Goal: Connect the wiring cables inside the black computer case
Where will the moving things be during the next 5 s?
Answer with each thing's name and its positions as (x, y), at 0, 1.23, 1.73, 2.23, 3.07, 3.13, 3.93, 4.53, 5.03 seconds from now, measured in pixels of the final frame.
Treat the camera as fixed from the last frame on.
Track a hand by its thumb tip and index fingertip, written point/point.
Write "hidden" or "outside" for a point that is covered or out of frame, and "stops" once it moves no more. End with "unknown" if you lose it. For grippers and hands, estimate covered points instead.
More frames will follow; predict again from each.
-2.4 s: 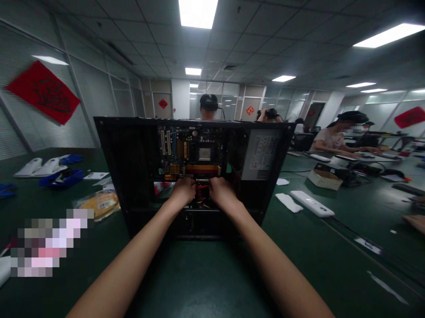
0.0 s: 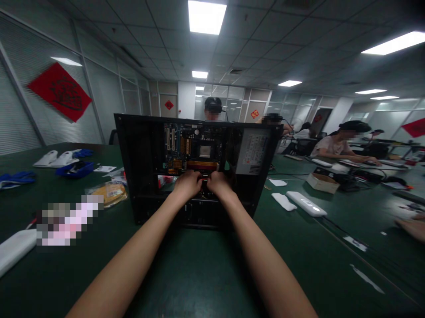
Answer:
bundle of red, yellow and black power cables: (205, 184) (206, 179) (201, 181) (200, 185) (196, 179) (196, 178) (200, 176) (200, 178) (199, 180)
left hand: (200, 180)/(200, 179) (205, 172)/(202, 179) (198, 172)/(202, 166) (199, 174)/(200, 172) (188, 159)/(196, 165) (188, 159)/(196, 165) (195, 163)/(198, 163) (194, 166)/(198, 164) (193, 170)/(196, 172)
right hand: (210, 181)/(209, 182) (207, 166)/(206, 175) (205, 204)/(207, 205) (196, 196)/(203, 198) (198, 171)/(198, 171) (200, 170)/(199, 170) (207, 165)/(204, 162) (205, 166)/(203, 163) (204, 175)/(201, 171)

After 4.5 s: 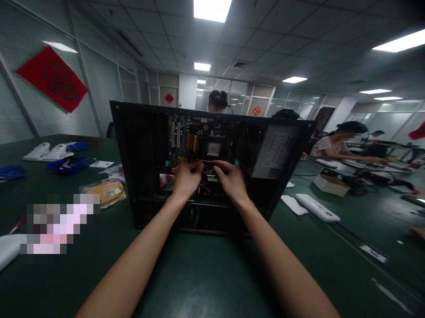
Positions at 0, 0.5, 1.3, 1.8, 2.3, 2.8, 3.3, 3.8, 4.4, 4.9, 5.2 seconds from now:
bundle of red, yellow and black power cables: (207, 179) (205, 181) (208, 184) (206, 185) (207, 185) (207, 185) (208, 184) (207, 186) (212, 185) (210, 189) (210, 188)
left hand: (202, 165)/(205, 163) (199, 170)/(202, 172) (200, 178)/(202, 178) (199, 180)/(202, 180) (201, 178)/(202, 180) (201, 179)/(202, 182) (201, 177)/(201, 181) (201, 178)/(201, 181) (207, 179)/(207, 182) stops
right hand: (214, 167)/(211, 162) (211, 175)/(208, 171) (217, 178)/(215, 178) (216, 181)/(214, 183) (217, 180)/(215, 183) (218, 182)/(215, 182) (216, 180)/(216, 182) (217, 181)/(216, 183) (214, 175)/(214, 179) (210, 173)/(210, 180) (210, 173)/(210, 180)

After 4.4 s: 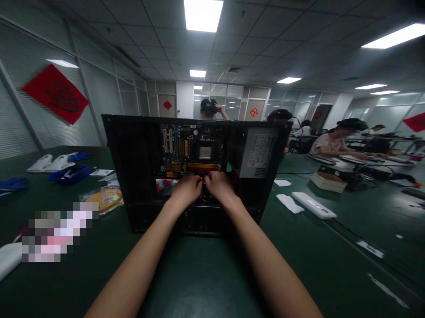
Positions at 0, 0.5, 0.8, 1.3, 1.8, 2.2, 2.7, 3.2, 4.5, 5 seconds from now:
bundle of red, yellow and black power cables: (204, 187) (202, 191) (202, 191) (204, 195) hidden hidden hidden (202, 195) (197, 181) (199, 183)
left hand: (199, 182)/(200, 185) (199, 184)/(200, 184) (198, 185)/(200, 185) (199, 191)/(201, 194) (200, 191)/(202, 193) (201, 190)/(203, 193) (200, 188)/(202, 189) (199, 184)/(201, 184) (192, 169)/(197, 167) (196, 168)/(195, 169)
right hand: (206, 177)/(206, 182) (201, 176)/(202, 183) (201, 176)/(202, 183) (202, 181)/(204, 185) (208, 208)/(208, 209) (208, 212)/(212, 213) (204, 213)/(213, 212) unknown

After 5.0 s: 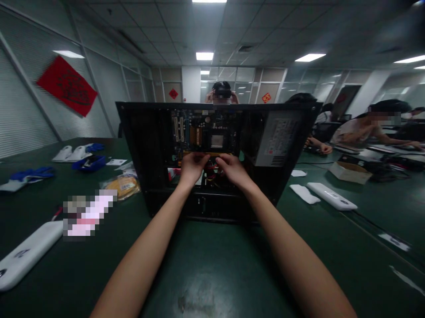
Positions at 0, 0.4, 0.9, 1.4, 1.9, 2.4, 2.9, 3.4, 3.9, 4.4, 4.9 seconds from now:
left hand: (207, 156)/(206, 157) (205, 161)/(210, 155) (205, 162)/(208, 155) (204, 162)/(205, 157) (202, 167)/(205, 164) (204, 169)/(208, 169) (204, 169)/(207, 169) (201, 168)/(203, 164) (202, 171)/(205, 169) (203, 167)/(206, 165) (205, 173)/(206, 170)
right hand: (214, 159)/(214, 164) (215, 157)/(215, 164) (213, 159)/(213, 165) (214, 159)/(213, 167) (216, 166)/(213, 167) (219, 168)/(215, 169) (220, 170)/(217, 169) (219, 169)/(216, 168) (219, 171)/(217, 170) (220, 169)/(217, 169) (221, 172)/(219, 173)

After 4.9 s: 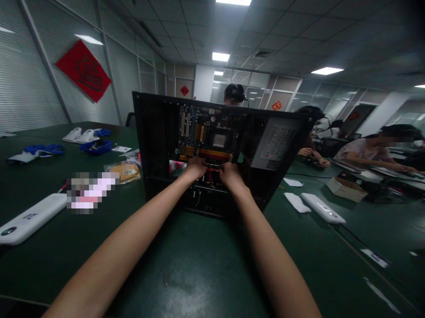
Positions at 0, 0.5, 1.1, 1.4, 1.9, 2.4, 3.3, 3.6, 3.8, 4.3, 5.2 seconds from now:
left hand: (206, 169)/(207, 167) (206, 169)/(208, 167) (207, 169)/(208, 167) (206, 168)/(208, 166) (206, 169)/(208, 167) (206, 169)/(207, 168) (206, 167)/(207, 168) (206, 168)/(207, 168) (206, 168)/(207, 168) (196, 176)/(201, 171) (82, 218)/(79, 208)

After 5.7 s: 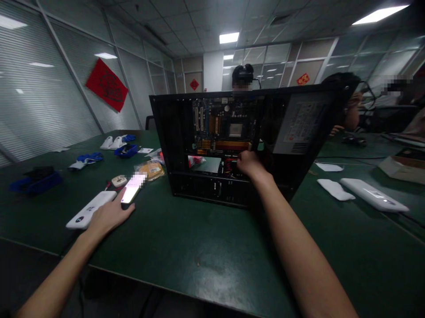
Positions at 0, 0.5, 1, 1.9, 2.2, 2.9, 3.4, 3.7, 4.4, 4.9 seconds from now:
left hand: (133, 201)/(123, 190) (136, 195)/(127, 182) (128, 191)/(116, 179) (120, 187)/(115, 184) (131, 199)/(120, 185) (131, 197)/(120, 186) (143, 196)/(143, 184) (238, 167)/(241, 165) (232, 162)/(233, 157) (230, 162)/(233, 163)
right hand: (239, 161)/(238, 162) (239, 161)/(237, 162) (239, 161)/(238, 162) (240, 161)/(238, 162) (239, 161)/(238, 162) (239, 161)/(238, 162) (239, 160)/(238, 162) (240, 159)/(238, 160) (238, 153)/(235, 155) (236, 152)/(233, 153)

